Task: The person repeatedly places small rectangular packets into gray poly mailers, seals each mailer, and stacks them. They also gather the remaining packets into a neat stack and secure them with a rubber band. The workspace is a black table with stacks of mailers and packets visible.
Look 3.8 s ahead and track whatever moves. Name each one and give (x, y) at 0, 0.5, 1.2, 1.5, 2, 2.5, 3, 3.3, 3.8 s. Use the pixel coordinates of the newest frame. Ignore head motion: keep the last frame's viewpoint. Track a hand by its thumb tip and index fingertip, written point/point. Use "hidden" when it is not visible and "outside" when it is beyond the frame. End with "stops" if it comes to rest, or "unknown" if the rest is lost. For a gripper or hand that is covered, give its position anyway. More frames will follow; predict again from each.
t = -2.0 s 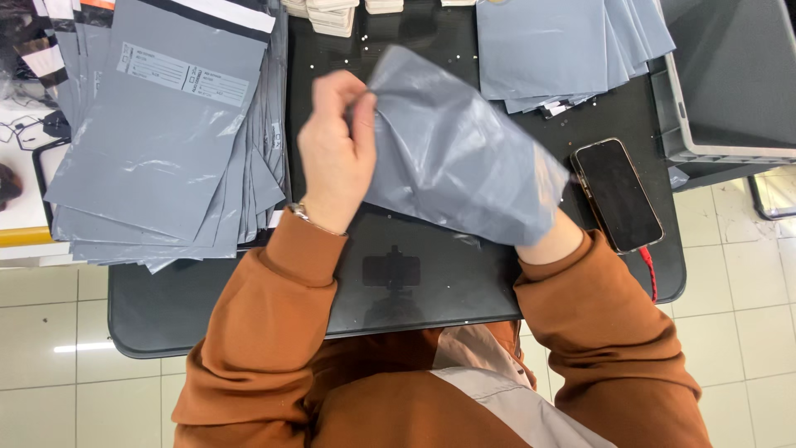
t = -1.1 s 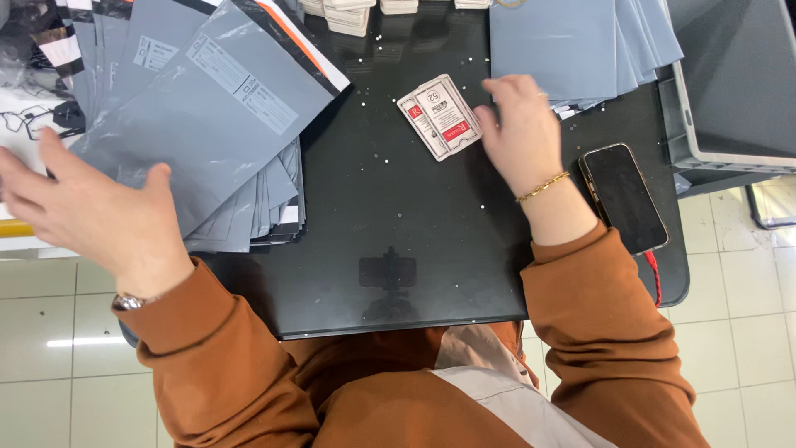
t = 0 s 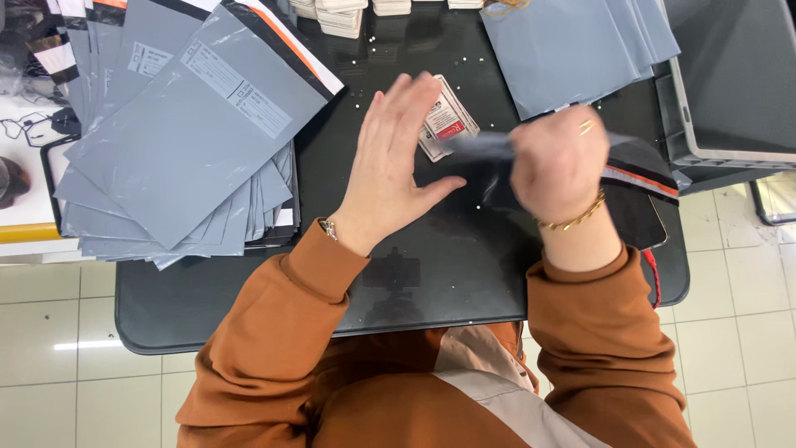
gray poly mailer: (547, 149) (382, 77) (354, 130) (363, 128) (356, 129) (375, 130) (418, 161) (418, 158) (447, 132)
left hand: (453, 179)/(438, 104) (282, 72)/(288, 71) (438, 161)/(412, 146) (428, 159)/(418, 155) (430, 156)/(427, 156) (436, 153)/(431, 151) (401, 127)/(380, 101) (348, 129)/(331, 120) (364, 102)/(351, 98)
right hand: (520, 127)/(514, 130) (518, 86)/(526, 85) (463, 145)/(470, 154) (468, 150)/(480, 161) (468, 153)/(470, 161) (459, 161)/(449, 160) (453, 141)/(424, 138) (447, 139)/(422, 130) (449, 121)/(425, 84)

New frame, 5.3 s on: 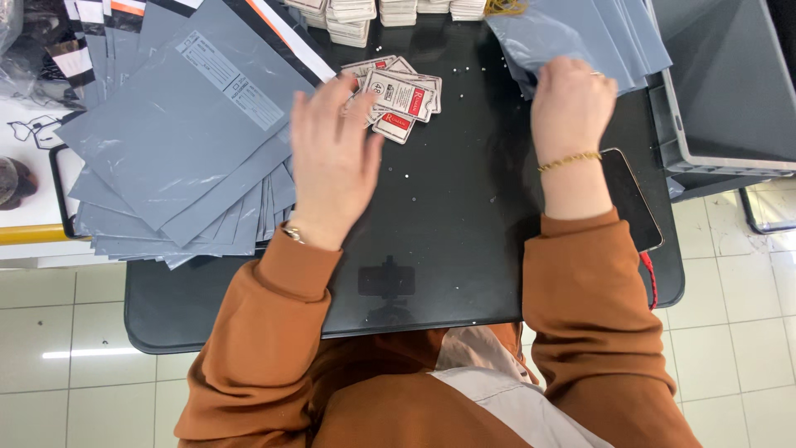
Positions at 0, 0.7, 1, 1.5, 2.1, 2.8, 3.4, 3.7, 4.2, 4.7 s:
gray poly mailer: (560, 40) (406, 104) (383, 151) (372, 144) (389, 147) (430, 154) (411, 125) (427, 153) (439, 158) (363, 100)
left hand: (378, 137)/(368, 89) (335, 106)/(320, 81) (324, 120)/(298, 76) (442, 162)/(433, 164) (465, 175)/(459, 173) (346, 107)/(336, 117) (289, 74)/(298, 88) (341, 99)/(336, 104) (373, 114)/(366, 113) (218, 74)/(223, 86)
right hand: (544, 66)/(551, 76) (503, 101)/(512, 92) (475, 144)/(475, 143) (474, 164)/(482, 160) (441, 165)/(425, 142) (442, 133)/(417, 120) (441, 129)/(417, 115) (418, 131)/(398, 118) (424, 141)/(406, 129) (502, 94)/(486, 77)

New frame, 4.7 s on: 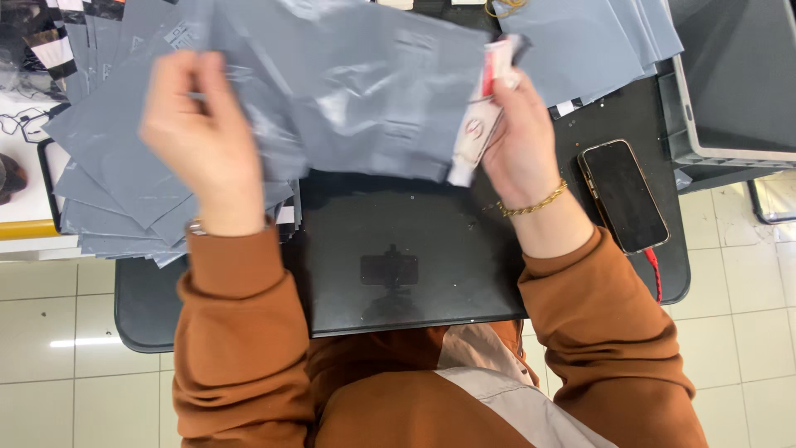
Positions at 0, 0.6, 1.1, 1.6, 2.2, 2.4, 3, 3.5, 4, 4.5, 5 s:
gray poly mailer: (354, 90) (139, 111) (162, 134) stops
gray poly mailer: (578, 47) (578, 47) (578, 47) (589, 21) (383, 120) (337, 107) (355, 136) (364, 131) (377, 139) (424, 159) (447, 174)
bunch of white and red packets: (483, 115) (354, 86) (382, 67) stops
left hand: (208, 62)/(214, 75) (42, 151)/(4, 128) (45, 139)/outside (408, 124)/(411, 93) (362, 107)/(357, 88) (307, 92)/(305, 64) (304, 88)/(277, 68) (404, 134)/(394, 138) (458, 174)/(454, 172) (510, 249)/(505, 245) (367, 125)/(351, 131)
right hand: (504, 84)/(488, 66) (370, 80)/(356, 28) (408, 103)/(412, 85) (617, 46)/(611, 44) (482, 121)/(536, 39) (472, 128)/(483, 61) (435, 150)/(432, 152) (479, 132)/(491, 102) (431, 151)/(415, 138) (420, 171)/(405, 151) (406, 147)/(395, 120)

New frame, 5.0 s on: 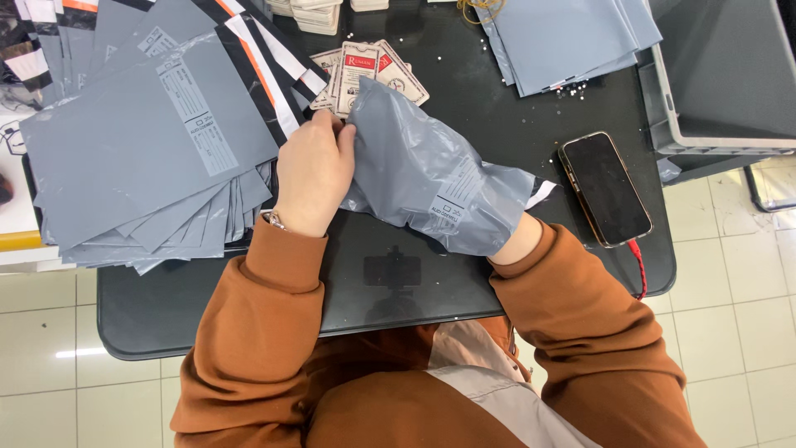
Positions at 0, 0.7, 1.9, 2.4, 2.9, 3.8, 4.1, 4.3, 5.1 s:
gray poly mailer: (429, 172) (336, 115) (144, 131) stops
gray poly mailer: (566, 40) (566, 40) (566, 40) (566, 40) (559, 18) (343, 127) (345, 134) (359, 145) (350, 134)
left hand: (350, 127)/(335, 133) (208, 78)/(171, 66) (274, 89)/(252, 50) (317, 101)/(303, 71) (329, 106)/(313, 71) (314, 142)/(298, 117) (328, 152)/(315, 119) (308, 159)/(290, 125) (387, 144)/(380, 142)
right hand: (388, 147)/(376, 121) (417, 113)/(414, 79) (563, 60)/(566, 59) (529, 84)/(551, 68) (582, 40)/(576, 51) (440, 108)/(463, 82) (390, 190)/(412, 138) (452, 163)/(470, 151) (469, 179)/(456, 183)

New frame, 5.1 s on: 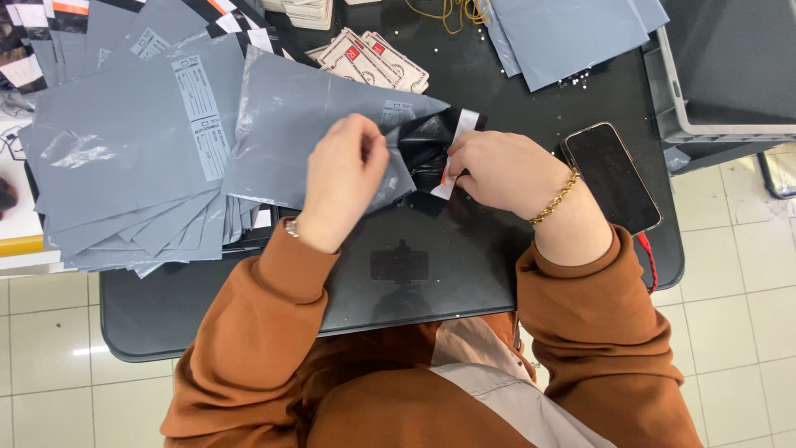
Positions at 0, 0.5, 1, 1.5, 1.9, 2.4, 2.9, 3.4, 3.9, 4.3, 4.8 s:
gray poly mailer: (342, 134) (391, 152) (423, 195) (411, 175) (233, 101) (118, 133) stops
gray poly mailer: (570, 37) (570, 37) (570, 37) (570, 37) (570, 37) (570, 37) (567, 16) (496, 119) (341, 127) stops
bunch of white and red packets: hidden hidden hidden hidden (399, 94) (332, 64) stops
left hand: (383, 142)/(376, 140) (473, 219)/(472, 214) (384, 151)/(373, 138) (340, 112)/(332, 118) (96, 92)/(96, 93) (34, 137)/outside (227, 88)/(195, 51) (437, 164)/(415, 82) (257, 124)/(229, 76) (425, 147)/(409, 140) (418, 145)/(413, 144)
right hand: (467, 176)/(454, 181) (405, 157)/(386, 144) (389, 185)/(374, 152) (385, 176)/(375, 121) (433, 111)/(427, 85) (403, 68)/(405, 34) (558, 60)/(558, 59) (452, 112)/(447, 100) (458, 154)/(452, 152) (459, 147)/(440, 144) (459, 156)/(444, 153)

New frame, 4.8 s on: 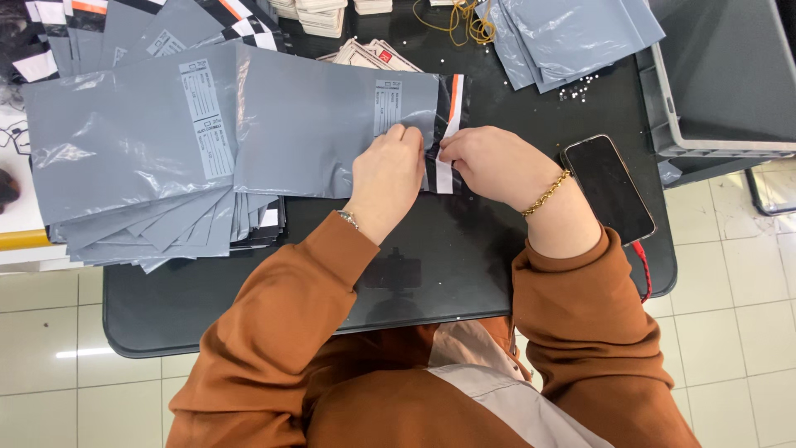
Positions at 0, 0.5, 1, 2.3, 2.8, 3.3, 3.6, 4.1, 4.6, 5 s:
gray poly mailer: (346, 127) (367, 134) (404, 170) (147, 115) (149, 126) stops
gray poly mailer: (587, 35) (587, 35) (587, 35) (587, 35) (587, 35) (587, 35) (582, 26) (582, 24) (406, 157) (359, 146)
bunch of white and red packets: hidden hidden hidden (387, 61) (373, 80) stops
left hand: (421, 151)/(416, 149) (434, 171)/(432, 169) (491, 250)/(493, 245) (9, 117)/(11, 120) (211, 115)/(130, 79) (212, 112)/(130, 65) (210, 113)/(153, 64) (216, 112)/(169, 63) (440, 179)/(430, 113) (297, 139)/(269, 120)
right hand: (460, 162)/(446, 159) (441, 168)/(418, 157) (397, 199)/(377, 178) (416, 67)/(413, 38) (510, 64)/(518, 33) (538, 71)/(560, 60) (549, 65)/(552, 62) (566, 55)/(571, 57) (444, 131)/(435, 124) (452, 138)/(452, 125)

